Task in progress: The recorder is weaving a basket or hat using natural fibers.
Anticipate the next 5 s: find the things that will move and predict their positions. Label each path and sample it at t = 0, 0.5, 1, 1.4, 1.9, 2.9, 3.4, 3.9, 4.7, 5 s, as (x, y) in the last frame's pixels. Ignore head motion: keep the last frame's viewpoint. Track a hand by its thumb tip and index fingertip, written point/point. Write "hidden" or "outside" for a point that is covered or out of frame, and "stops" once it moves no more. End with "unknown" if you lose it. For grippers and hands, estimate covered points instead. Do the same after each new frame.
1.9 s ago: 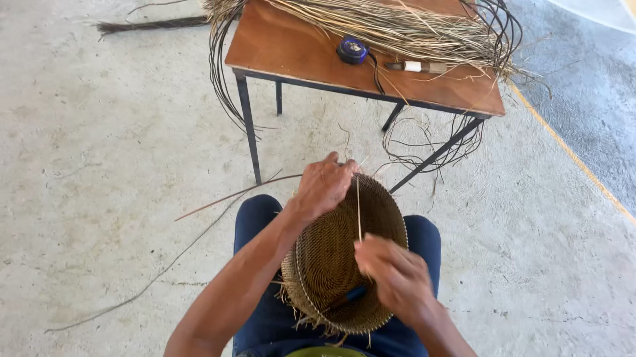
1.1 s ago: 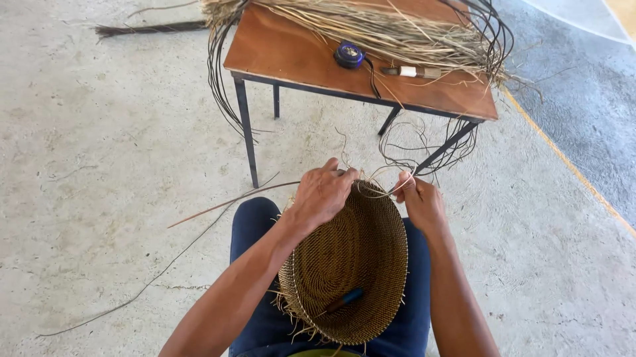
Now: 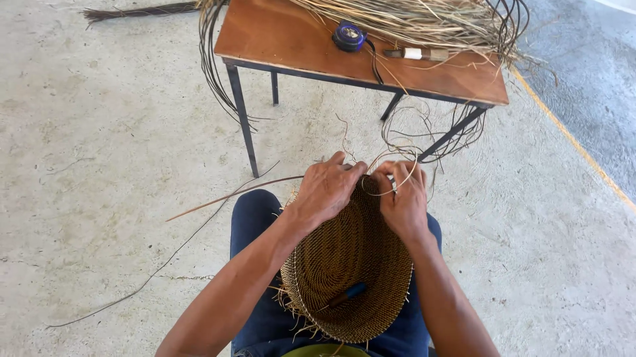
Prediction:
oval woven basket: (347, 258) (343, 256) (341, 255) (343, 250) (346, 250) (352, 262) (353, 264) (357, 264) (364, 268) (359, 265)
pale weaving fiber strand: (392, 190) (386, 181) (363, 209) (421, 230) (419, 213) (358, 298) (379, 211) (379, 191) (372, 259) (370, 241)
long reddish-brown reed: (234, 193) (234, 192) (233, 195) (230, 194) (233, 187) (237, 195) (240, 197) (242, 189) (257, 180) (248, 183)
left hand: (354, 174)/(360, 167) (351, 176)/(367, 168) (343, 173)/(362, 164) (337, 168)/(351, 164) (346, 167)/(354, 162) (359, 177)/(360, 167) (358, 184)/(362, 173) (363, 185)/(368, 174) (382, 208)/(387, 198) (367, 205)/(354, 188)
right hand: (379, 174)/(382, 171) (370, 186)/(372, 179) (386, 224)/(382, 219) (487, 246)/(487, 247) (607, 169)/(595, 163) (380, 167)/(379, 163) (376, 170)/(377, 166) (378, 172)/(377, 174) (406, 208)/(414, 199) (399, 211)/(407, 204)

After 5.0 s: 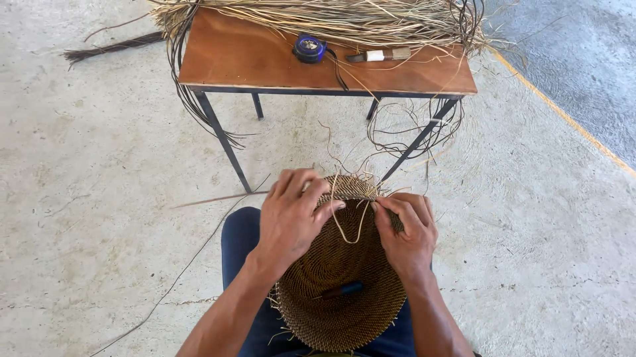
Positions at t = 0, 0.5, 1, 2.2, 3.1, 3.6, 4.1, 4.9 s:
oval woven basket: (341, 266) (341, 266) (344, 256) (339, 252) (336, 247) (338, 246) stops
pale weaving fiber strand: (350, 241) (378, 193) (378, 185) (360, 153) (358, 231) (336, 286) (376, 179) (363, 155)
long reddish-brown reed: (221, 198) (233, 219) (235, 205) (233, 196) (233, 192) (232, 191) (231, 199) (231, 198)
left hand: (342, 206)/(327, 191) (347, 192)/(349, 186) (350, 181)/(349, 176) (342, 175)/(359, 168) (335, 170)/(351, 162) (335, 167)/(350, 161) (338, 174)/(349, 153) (342, 173)/(346, 162)
right hand: (377, 207)/(382, 200) (377, 197)/(382, 193) (372, 186)/(374, 179) (365, 168)/(371, 163) (386, 259)/(383, 251) (452, 205)/(438, 190) (360, 155)/(358, 152) (360, 163)/(358, 157)

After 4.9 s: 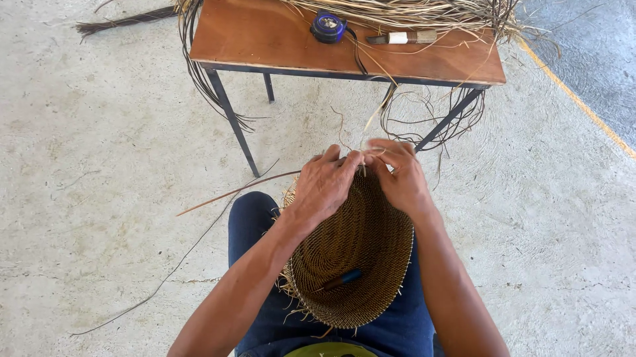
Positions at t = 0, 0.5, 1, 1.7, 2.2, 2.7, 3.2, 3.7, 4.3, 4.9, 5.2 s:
pale weaving fiber strand: (376, 151) (384, 164) (373, 140) (357, 182) (382, 259) (398, 232) (404, 243) (400, 201) (406, 192) (375, 180) (404, 195)
left hand: (353, 168)/(358, 156) (352, 169)/(356, 161) (350, 171)/(366, 160) (348, 162)/(356, 151) (352, 166)/(351, 162) (355, 169)/(355, 158) (355, 169)/(356, 158) (358, 169)/(357, 162) (358, 173)/(372, 162) stops
right hand: (373, 159)/(371, 152) (374, 174)/(375, 172) (375, 132)/(380, 129) (368, 198)/(362, 195) (421, 163)/(418, 153) (372, 151)/(373, 147) (368, 159)/(368, 155) (393, 166)/(395, 157) (373, 152)/(374, 151) (375, 184)/(374, 182) (388, 194)/(389, 192)

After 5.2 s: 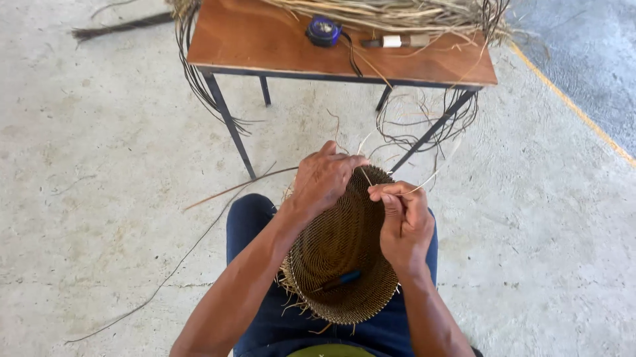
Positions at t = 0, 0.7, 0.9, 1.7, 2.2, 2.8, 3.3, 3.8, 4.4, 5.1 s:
oval woven basket: (343, 245) (350, 253) (350, 257) (350, 253) (350, 254) (349, 262) (346, 257) (350, 257) (344, 254) (350, 262)
pale weaving fiber strand: (399, 193) (392, 186) (434, 256) (398, 180) (402, 186) (403, 176) (399, 165) (397, 149) (376, 159) (381, 139)
long reddish-brown reed: (240, 184) (247, 177) (235, 193) (254, 244) (246, 208) (239, 202) (246, 194) (247, 196) (246, 193) (246, 200)
left hand: (350, 167)/(364, 162) (369, 189)/(371, 178) (358, 198)/(342, 185) (354, 187)/(344, 176) (351, 187)/(353, 176) (357, 188)/(362, 177) (360, 182)/(365, 171) (349, 185)/(378, 171) (350, 180)/(372, 165) (360, 189)/(386, 178)
right hand: (384, 192)/(385, 190) (384, 191)/(387, 184) (386, 196)/(392, 191) (383, 190)/(390, 186) (385, 190)/(389, 184) (383, 192)/(384, 186) (375, 192)/(378, 181) (382, 162)/(381, 161) (365, 192)/(367, 185) (377, 138)/(369, 130)

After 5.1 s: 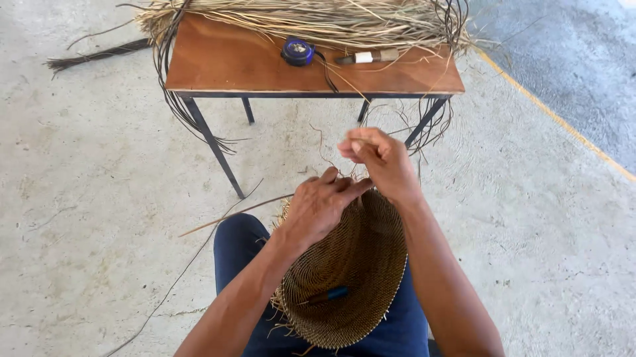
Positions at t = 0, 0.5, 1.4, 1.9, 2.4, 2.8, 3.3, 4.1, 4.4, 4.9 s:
pale weaving fiber strand: (363, 145) (396, 254) (393, 261) (389, 229) (392, 229) (392, 218) (357, 169) (368, 203) (371, 207) (413, 243)
long reddish-brown reed: (236, 212) (239, 213) (236, 213) (236, 211) (239, 210) (231, 210) (234, 208) (240, 210) (243, 209) (238, 238)
left hand: (346, 194)/(371, 183) (344, 194)/(352, 179) (347, 193)/(349, 181) (345, 190)/(348, 184) (346, 190)/(350, 184) (341, 188)/(355, 180) (343, 187)/(360, 178) (351, 197)/(365, 174) (357, 203)/(364, 184) (345, 202)/(340, 197)
right hand: (359, 144)/(351, 137) (365, 175)/(365, 172) (362, 183)/(361, 180) (384, 189)/(386, 179) (363, 198)/(373, 183) (363, 167)/(366, 170) (358, 200)/(355, 193) (400, 195)/(398, 177) (374, 203)/(381, 198) (373, 201)/(381, 197)

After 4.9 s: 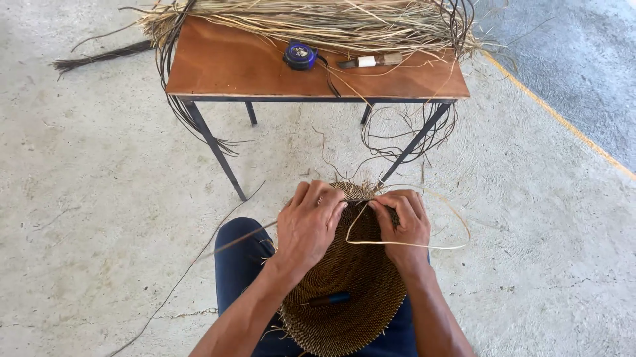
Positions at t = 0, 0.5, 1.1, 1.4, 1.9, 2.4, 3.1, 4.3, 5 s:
oval woven basket: (343, 273) (340, 269) (338, 267) stops
pale weaving fiber strand: (412, 244) (379, 173) (373, 171) (366, 163) (402, 244) (388, 216) (397, 239) (387, 213) (391, 200)
long reddish-brown reed: (237, 240) (239, 220) (238, 221) (241, 219) (242, 216) (235, 217) (237, 218) (235, 216) (233, 211)
left hand: (344, 203)/(339, 198) (343, 193)/(347, 187) (340, 193)/(367, 181) (342, 192)/(365, 174) (341, 188)/(364, 175) (338, 191)/(357, 170) (338, 187)/(348, 170) (341, 186)/(341, 182) (342, 191)/(355, 181)
right hand: (373, 202)/(380, 197) (368, 192)/(372, 185) (376, 182)/(382, 175) (356, 191)/(363, 185) (391, 224)/(401, 211) (359, 158)/(358, 152) (360, 176)/(362, 172) (368, 190)/(370, 182) (364, 172)/(368, 174)

